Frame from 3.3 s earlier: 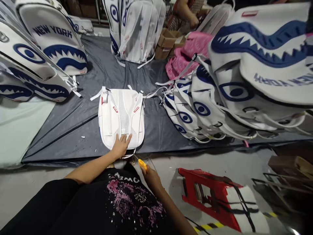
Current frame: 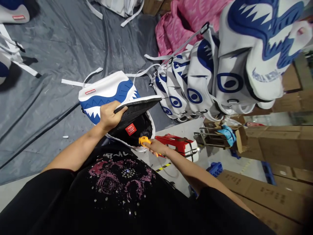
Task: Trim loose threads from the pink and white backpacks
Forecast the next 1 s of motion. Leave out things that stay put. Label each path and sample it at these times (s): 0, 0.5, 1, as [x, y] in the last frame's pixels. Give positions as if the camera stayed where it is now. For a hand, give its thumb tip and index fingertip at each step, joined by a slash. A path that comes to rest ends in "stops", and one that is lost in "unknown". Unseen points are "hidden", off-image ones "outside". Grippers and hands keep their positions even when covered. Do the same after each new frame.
white backpack with blue shark mouth: [117, 110] [133, 101] [137, 101]
yellow-handled thread trimming tool: [145, 142] [134, 124] [156, 132]
left hand: [127, 107]/[122, 111] [133, 106]/[122, 109] [137, 100]/[125, 104]
right hand: [143, 143]/[146, 145] [133, 126]/[133, 126] [156, 137]/[156, 140]

